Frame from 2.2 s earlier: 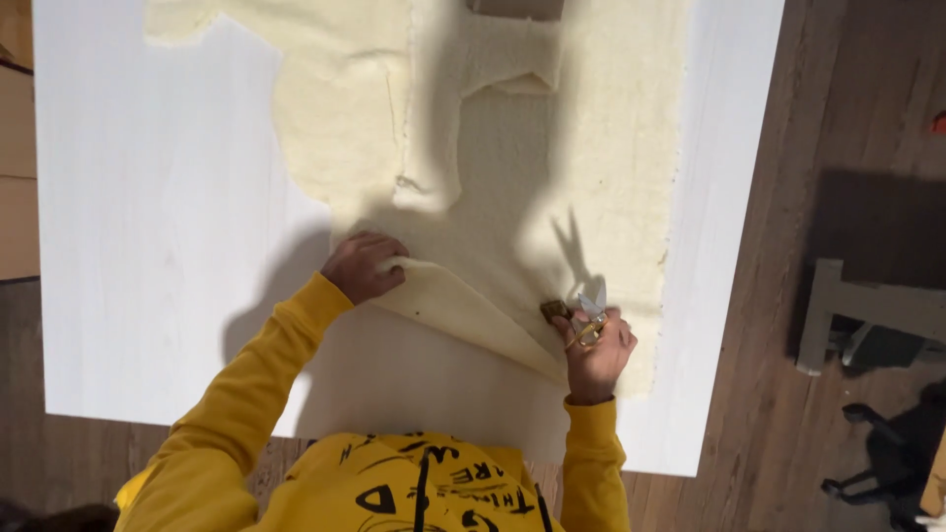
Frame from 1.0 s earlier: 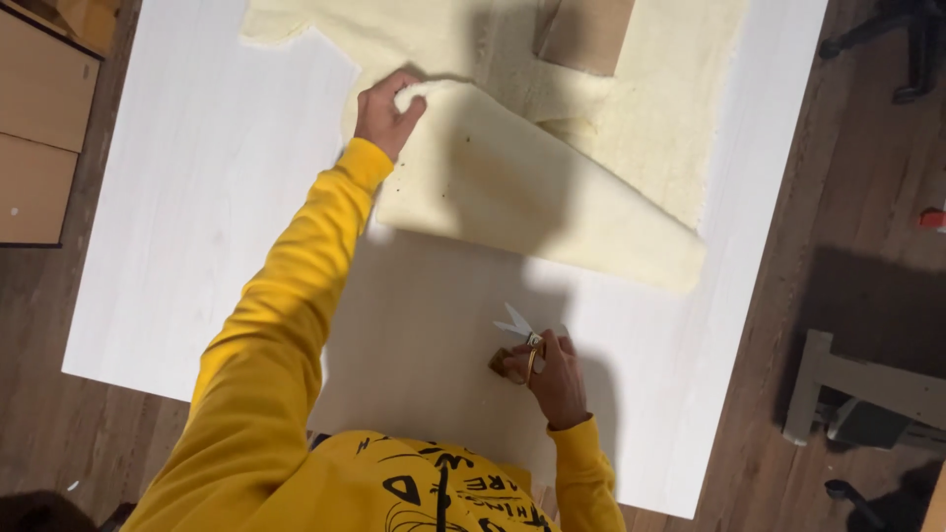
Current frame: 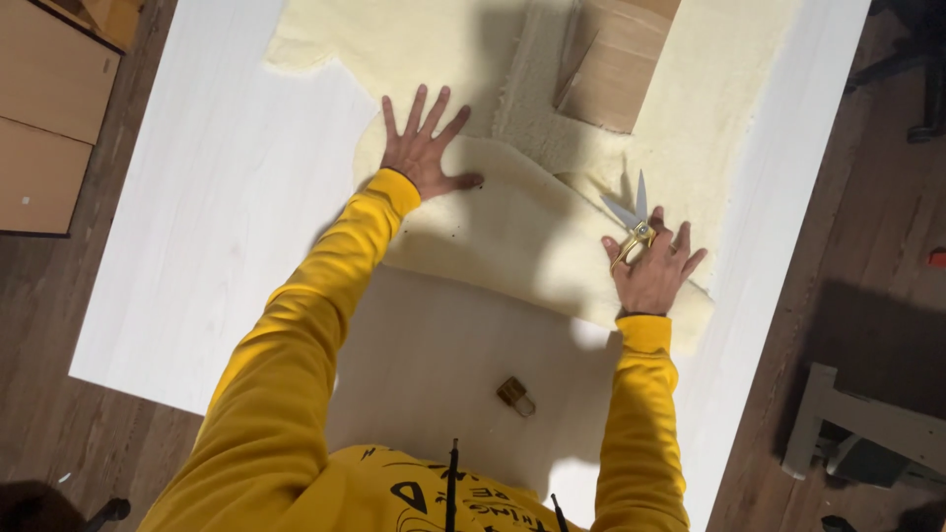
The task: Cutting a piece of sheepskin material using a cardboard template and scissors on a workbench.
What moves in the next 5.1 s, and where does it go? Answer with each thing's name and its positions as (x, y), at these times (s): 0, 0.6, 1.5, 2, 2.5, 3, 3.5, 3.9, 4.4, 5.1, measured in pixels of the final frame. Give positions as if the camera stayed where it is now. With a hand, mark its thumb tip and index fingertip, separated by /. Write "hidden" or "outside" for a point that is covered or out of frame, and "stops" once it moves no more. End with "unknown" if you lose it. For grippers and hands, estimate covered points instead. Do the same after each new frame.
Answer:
gold-handled scissors: (637, 228) (588, 367) (523, 340) (526, 308) (531, 308) (526, 297) (508, 289) (499, 279) (497, 270) (500, 253)
cream sheepskin sheet: (525, 126) (482, 215) (451, 224) (451, 219) (449, 218) (447, 211) stops
brown cardboard template: (618, 62) (573, 167) (564, 136) stops
left hand: (480, 187)/(464, 107) (433, 315)/(418, 237) (506, 306)/(512, 298) (500, 310)/(508, 298) (492, 305)/(489, 280) (492, 284)/(480, 268) (492, 276)/(483, 248) (493, 276)/(483, 247) (491, 275)/(483, 250) (486, 274)/(483, 258)
right hand: (602, 240)/(657, 219) (552, 375)/(611, 346) (541, 350)/(511, 368) (531, 310)/(525, 348) (528, 319)/(539, 353) (525, 312)/(529, 340) (501, 313)/(498, 330) (491, 300)/(486, 322) (489, 287)/(484, 313) (493, 270)/(482, 293)

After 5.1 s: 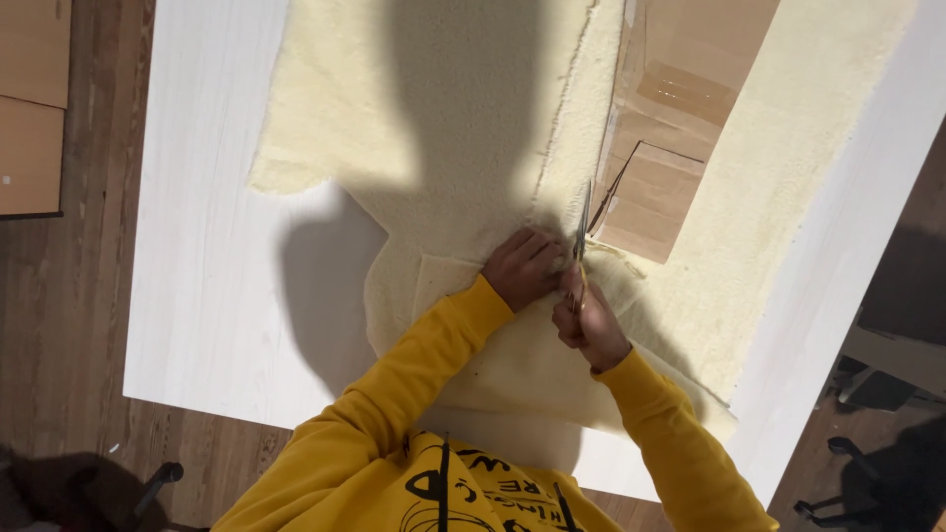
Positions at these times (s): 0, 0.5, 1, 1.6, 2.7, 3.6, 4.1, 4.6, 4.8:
gold-handled scissors: (579, 248) (581, 235) (586, 229) (585, 204) (594, 167) (600, 134) (603, 114) (607, 84) (607, 84)
cream sheepskin sheet: (514, 197) (514, 196) (514, 195) (518, 193) (521, 188) (529, 184) stops
right hand: (573, 269)/(560, 293) (581, 249)/(565, 277) (577, 240)/(569, 269) (586, 213)/(570, 247) (598, 167)/(581, 207) (599, 137)/(590, 177) (606, 112)/(592, 153) (615, 82)/(598, 131) (607, 90)/(591, 129)

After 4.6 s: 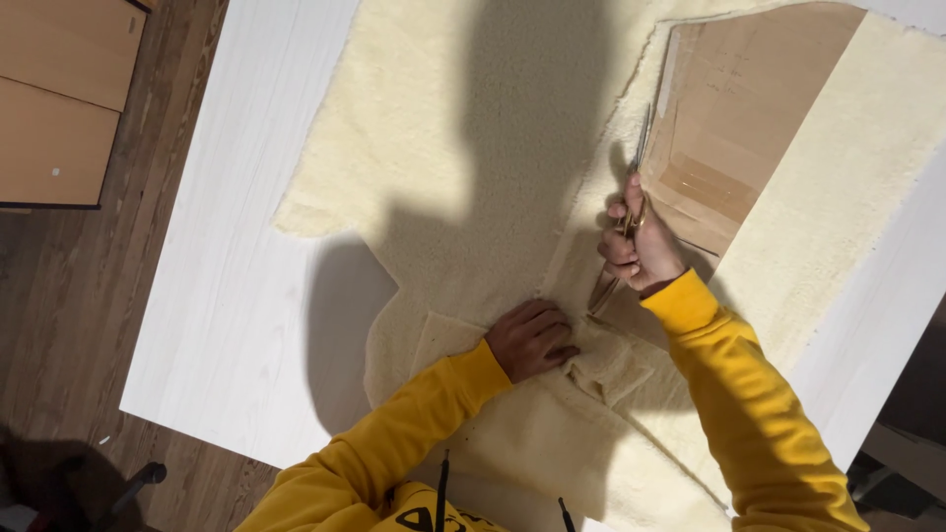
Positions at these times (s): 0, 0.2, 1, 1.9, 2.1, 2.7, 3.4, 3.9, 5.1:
gold-handled scissors: (634, 174) (634, 173) (636, 148) (641, 176) (642, 178) (637, 176) (638, 169) (643, 143) (645, 113)
left hand: (573, 353)/(565, 335) (573, 353)/(565, 335) (572, 353)/(564, 338) (632, 141)/(625, 130) (630, 148)/(621, 125) (620, 137)/(615, 129) (626, 137)/(621, 121) (624, 134)/(622, 122) (624, 139)/(617, 131)
right hand: (643, 175)/(620, 216) (633, 180)/(614, 211) (639, 155)/(624, 193) (663, 171)/(630, 218) (665, 174)/(630, 221) (653, 178)/(629, 223) (654, 171)/(630, 216) (645, 143)/(626, 190) (648, 120)/(631, 162)

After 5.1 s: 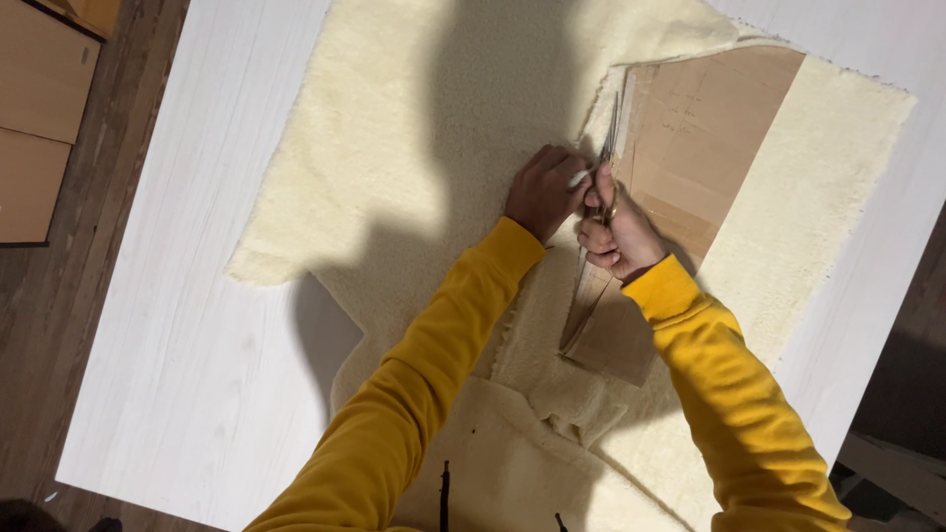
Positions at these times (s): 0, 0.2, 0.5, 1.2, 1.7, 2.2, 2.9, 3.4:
gold-handled scissors: (608, 157) (612, 147) (612, 136) (611, 125) (612, 110) (612, 100) (639, 175) (762, 309)
left hand: (589, 178)/(582, 170) (590, 180)/(585, 169) (589, 182)/(585, 170) (582, 183)/(582, 166) (585, 185)/(581, 168) (589, 180)/(581, 170) (593, 179)/(590, 153) (596, 178)/(590, 159)
right hand: (610, 164)/(596, 203) (619, 148)/(603, 195) (618, 140)/(603, 187) (609, 126)/(599, 169) (609, 112)/(603, 154) (612, 102)/(603, 143) (653, 184)/(615, 217) (735, 337)/(766, 337)

